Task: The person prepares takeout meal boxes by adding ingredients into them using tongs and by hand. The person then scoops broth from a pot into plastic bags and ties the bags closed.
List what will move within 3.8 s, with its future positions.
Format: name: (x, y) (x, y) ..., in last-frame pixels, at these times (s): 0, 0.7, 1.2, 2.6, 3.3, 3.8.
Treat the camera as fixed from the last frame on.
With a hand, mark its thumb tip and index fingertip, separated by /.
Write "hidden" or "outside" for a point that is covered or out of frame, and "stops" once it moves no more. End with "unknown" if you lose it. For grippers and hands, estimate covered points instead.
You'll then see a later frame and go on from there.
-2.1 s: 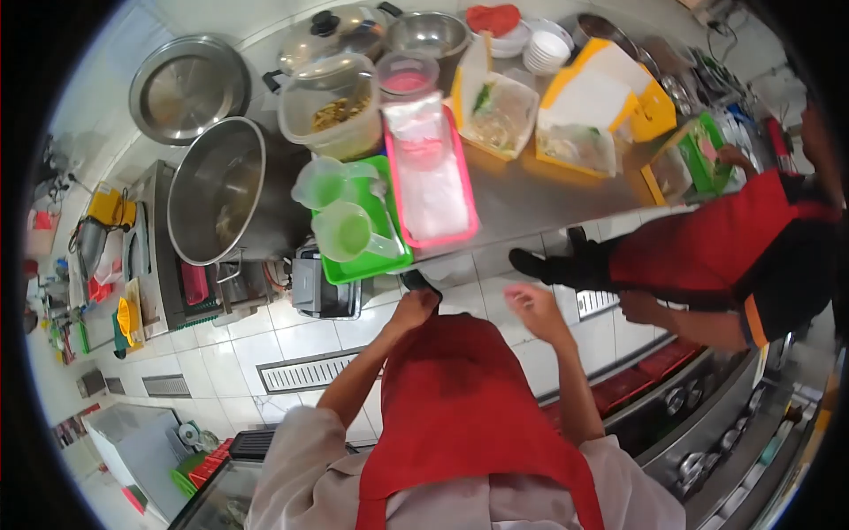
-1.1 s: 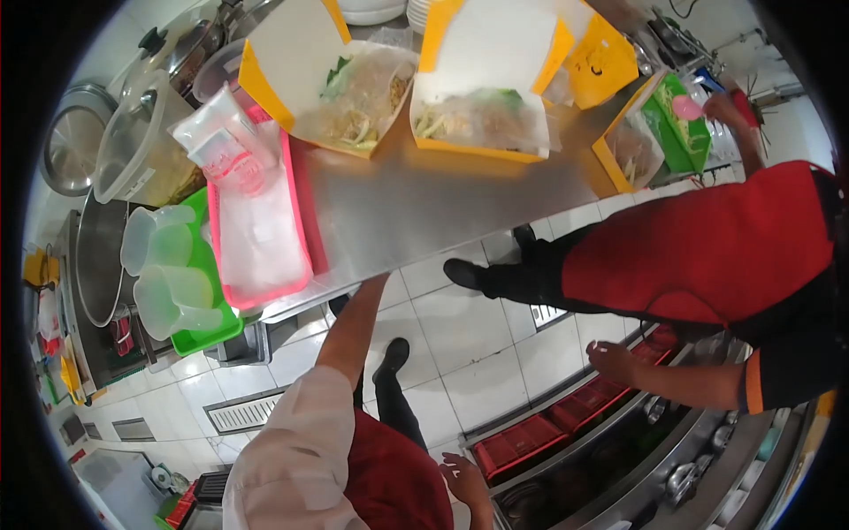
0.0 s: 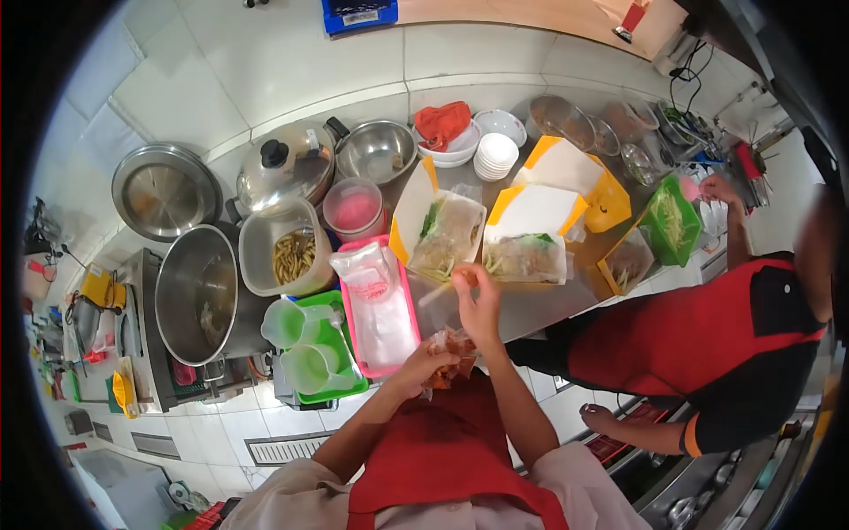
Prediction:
bunch of orange sauce packets: (450, 358) (461, 311) (453, 322) (507, 348) (527, 309) (496, 340)
orange sauce packet: (456, 281) (447, 267) stops
orange sauce packet: hidden hidden (578, 293) (614, 280) (617, 272) (617, 272)
left hand: (457, 354)/(460, 345) (468, 298)/(468, 286) (462, 311)/(463, 297) (518, 348)/(532, 335) (541, 297)/(552, 283) (504, 316)/(508, 322)
right hand: (454, 281)/(458, 272) (507, 252)/(515, 250) (596, 290)/(591, 285) (626, 287)/(623, 287) (616, 219)/(617, 213) (648, 187)/(653, 187)

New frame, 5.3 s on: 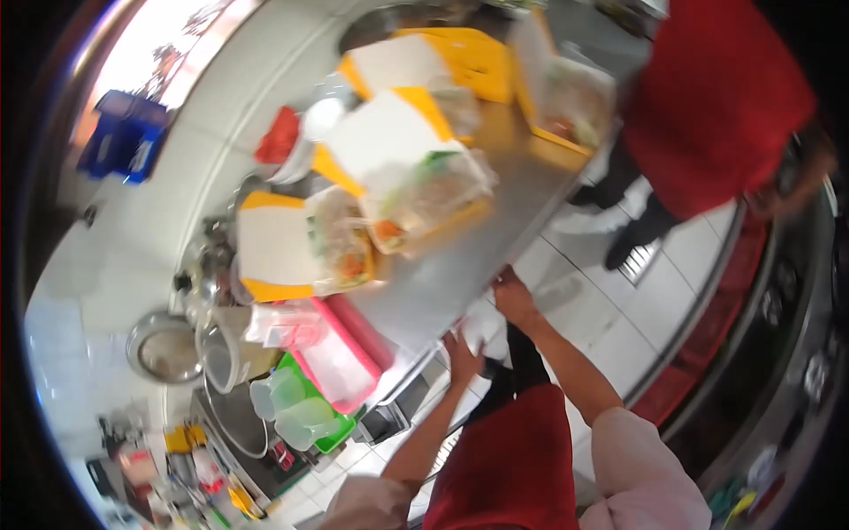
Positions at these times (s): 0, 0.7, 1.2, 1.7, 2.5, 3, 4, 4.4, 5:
bunch of red sauce packets: hidden hidden (508, 317) (440, 411) (385, 242) (390, 213) (486, 135) (468, 70) outside
red sauce packet: hidden hidden hidden hidden (342, 305) (333, 270) stops
red sauce packet: hidden hidden hidden hidden hidden hidden hidden (344, 94) (364, 49)
left hand: (483, 342)/(459, 321) (455, 461)/(455, 459) (449, 436)/(449, 429) (403, 408)/(435, 395) (282, 318)/(296, 317) (312, 277)/(298, 285) (395, 198)/(382, 172) (368, 95)/(355, 83) (352, 66)/(346, 59)
right hand: (493, 286)/(488, 273) (494, 248)/(493, 240) (509, 307)/(508, 302) (433, 408)/(434, 395) (354, 247)/(363, 239) (366, 224)/(376, 218) (463, 125)/(456, 132) (454, 53)/(448, 64) outside

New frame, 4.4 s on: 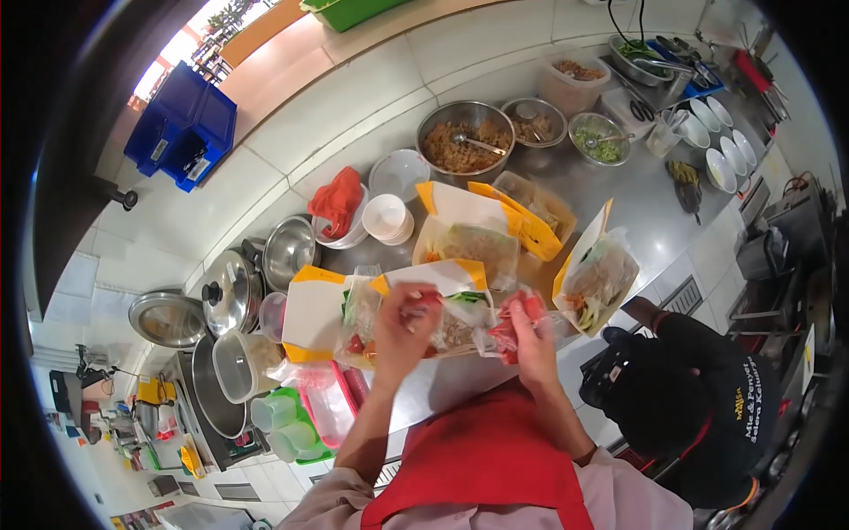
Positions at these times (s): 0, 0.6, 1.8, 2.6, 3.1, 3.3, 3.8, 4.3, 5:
small clear plastic bag: hidden hidden hidden hidden hidden hidden hidden (283, 435) (286, 400)
bunch of red sauce packets: (517, 325) (592, 170) hidden hidden hidden hidden hidden hidden hidden
red sauce packet: (422, 305) (449, 241) hidden hidden hidden hidden hidden hidden hidden
red sauce packet: hidden hidden hidden (572, 210) (581, 318) (581, 318) hidden hidden hidden
left hand: (439, 309)/(432, 291) (434, 264)/(430, 244) (548, 196)/(553, 184) (594, 211)/(587, 201) (564, 393)/(566, 382) (453, 457)/(453, 449) (413, 519)/(414, 516) (330, 476)/(328, 470) (290, 408)/(285, 404)
right hand: (515, 304)/(507, 305) (588, 182)/(585, 172) (610, 151)/(626, 161) (594, 347)/(593, 347) (561, 390)/(549, 398) (523, 403)/(519, 405) (457, 431)/(461, 430) (284, 429)/(274, 421) (291, 404)/(291, 399)

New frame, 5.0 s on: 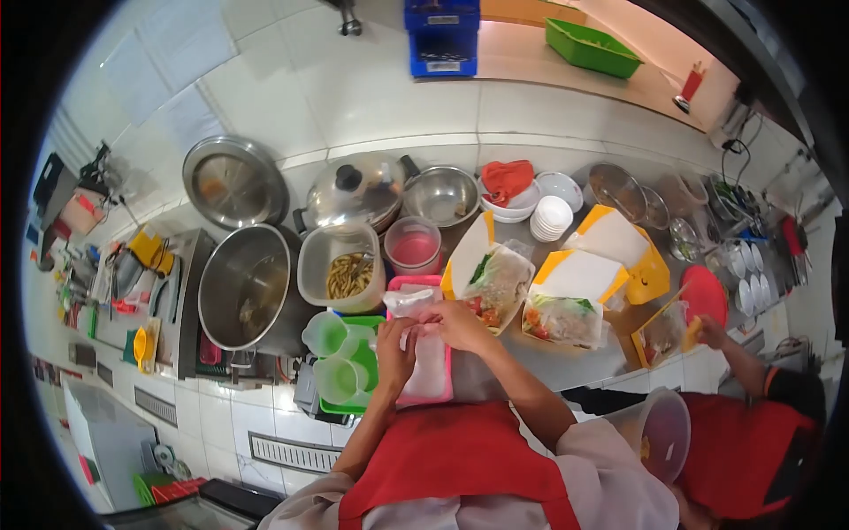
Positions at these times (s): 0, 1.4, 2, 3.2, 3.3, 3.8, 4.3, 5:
small clear plastic bag: (418, 322) (426, 306) (425, 374) (475, 377) (473, 370) (457, 363) (400, 422) (325, 518)
left hand: (416, 333)/(415, 325) (421, 337)/(411, 315) (420, 373)/(422, 358) (424, 358)/(432, 358) (425, 359)/(432, 362) (412, 354)/(414, 358) (387, 410)/(391, 412) (305, 512)/(307, 513)
right hand: (426, 328)/(427, 323) (458, 294)/(455, 292) (430, 370)/(434, 364) (513, 355)/(511, 353) (516, 349)/(513, 355) (498, 338)/(504, 335) (396, 414)/(403, 408) (294, 429)/(274, 403)

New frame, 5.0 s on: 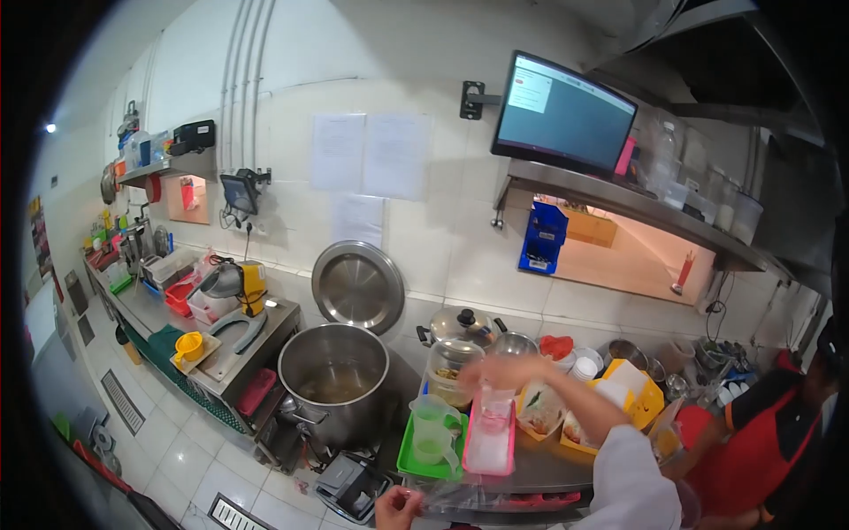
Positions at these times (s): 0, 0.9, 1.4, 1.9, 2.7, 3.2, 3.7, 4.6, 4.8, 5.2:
translucent measuring jug: (432, 443) (432, 443) (432, 443) (432, 443) (432, 443) (429, 441) (352, 364) (329, 393) (323, 374) (390, 372)
small clear plastic bag: (438, 501) (381, 482) (413, 486) (415, 503) (422, 499) (347, 493) (297, 484) (245, 443) (256, 420) (342, 407)
left hand: (420, 494)/(418, 498) (370, 488)/(370, 488) (414, 490)/(411, 501) (410, 509)/(409, 506) (424, 507)/(416, 506) (353, 493)/(340, 491) (307, 487)/(292, 486) (241, 442)/(241, 443) (253, 419)/(254, 420) (338, 404)/(342, 404)
right hand: (478, 398)/(463, 385) (526, 184)/(533, 169) (430, 478)/(425, 478) (432, 497)/(427, 499) (429, 501)/(428, 499) (442, 452)/(442, 458) (363, 358)/(359, 368) (332, 384)/(333, 387) (332, 368)/(331, 372) (410, 367)/(409, 371)

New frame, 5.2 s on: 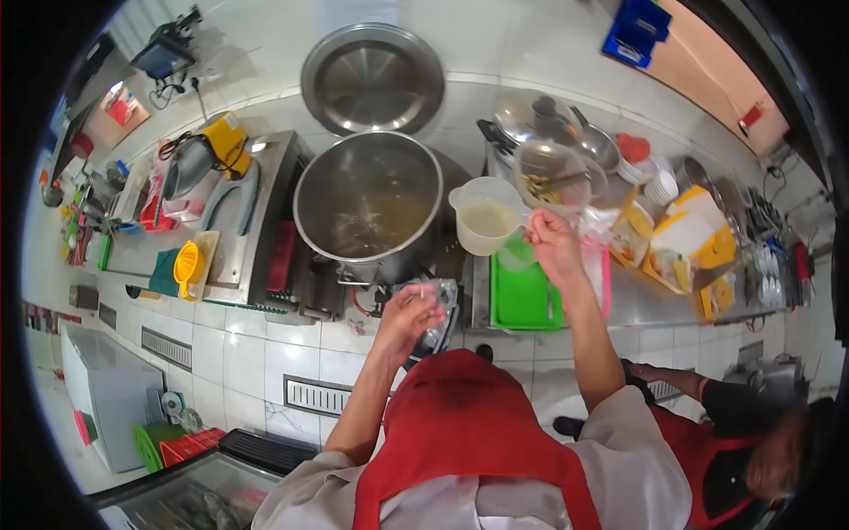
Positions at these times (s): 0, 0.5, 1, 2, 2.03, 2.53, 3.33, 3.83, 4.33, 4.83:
translucent measuring jug: (487, 216) (602, 289) (610, 293) (603, 288) (603, 288) (600, 287) (597, 286) (532, 298) hidden hidden
small clear plastic bag: (435, 299) (546, 302) (559, 298) (550, 296) (550, 296) (550, 297) (548, 300) (497, 331) (478, 416) (460, 478)
left hand: (430, 298)/(431, 290) (549, 294)/(546, 285) (564, 296)/(561, 285) (554, 290)/(550, 281) (554, 290)/(550, 282) (552, 290)/(548, 283) (549, 292)/(547, 286) (492, 317)/(492, 316) unknown
right hand: (535, 217)/(534, 225) (633, 282)/(635, 293) (636, 285)/(637, 290) (625, 275)/(628, 281) (625, 275)/(628, 281) (624, 275)/(626, 280) (623, 275)/(625, 283) (566, 304)/(566, 313) unknown

